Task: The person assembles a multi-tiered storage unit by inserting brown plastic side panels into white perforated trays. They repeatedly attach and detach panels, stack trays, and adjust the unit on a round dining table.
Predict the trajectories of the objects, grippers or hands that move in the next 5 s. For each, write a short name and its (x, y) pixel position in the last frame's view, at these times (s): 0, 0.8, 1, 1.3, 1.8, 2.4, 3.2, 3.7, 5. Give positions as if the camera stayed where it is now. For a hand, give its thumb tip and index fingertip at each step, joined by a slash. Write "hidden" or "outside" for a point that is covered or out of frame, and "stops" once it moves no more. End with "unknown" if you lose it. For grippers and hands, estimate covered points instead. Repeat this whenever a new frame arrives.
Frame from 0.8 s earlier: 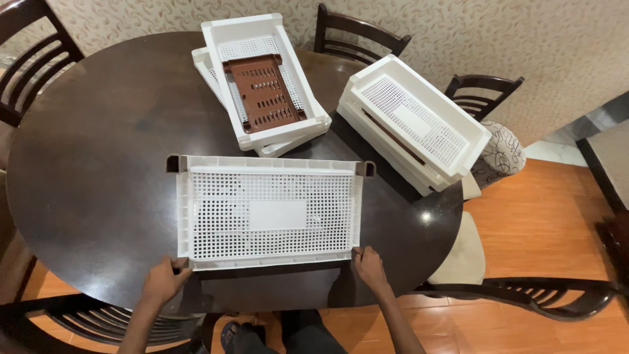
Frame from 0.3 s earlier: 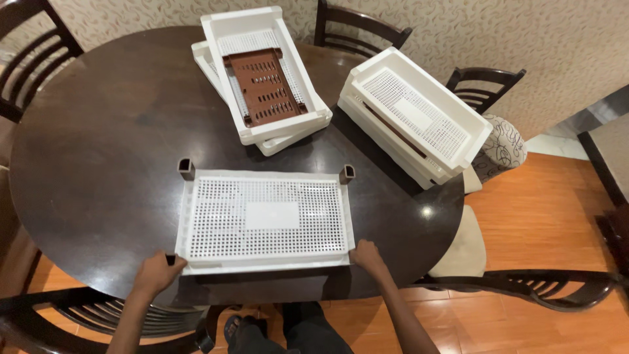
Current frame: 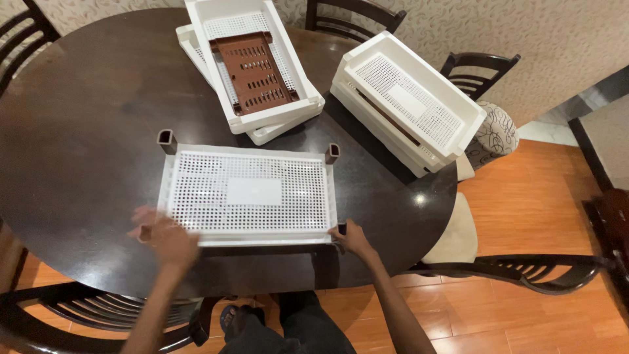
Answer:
white perforated tray with brown legs: (250, 195) (237, 181) (237, 181) (239, 180) (229, 180) (194, 178) (158, 168) (168, 168) (172, 165)
left hand: (203, 234)/(168, 214) (308, 231)/(318, 205) (307, 231)/(319, 204) (311, 231)/(319, 205) (287, 232)/(264, 226) (241, 221)/(247, 217) (190, 214)/(204, 235) (206, 212)/(203, 235) (183, 222)/(200, 221)
right hand: (330, 230)/(340, 230) (319, 211)/(331, 207) (320, 213)/(331, 208) (319, 215)/(322, 208) (319, 236)/(325, 226) (285, 217)/(290, 221) (239, 220)/(235, 238) (241, 269)/(252, 251) (236, 258)/(245, 245)

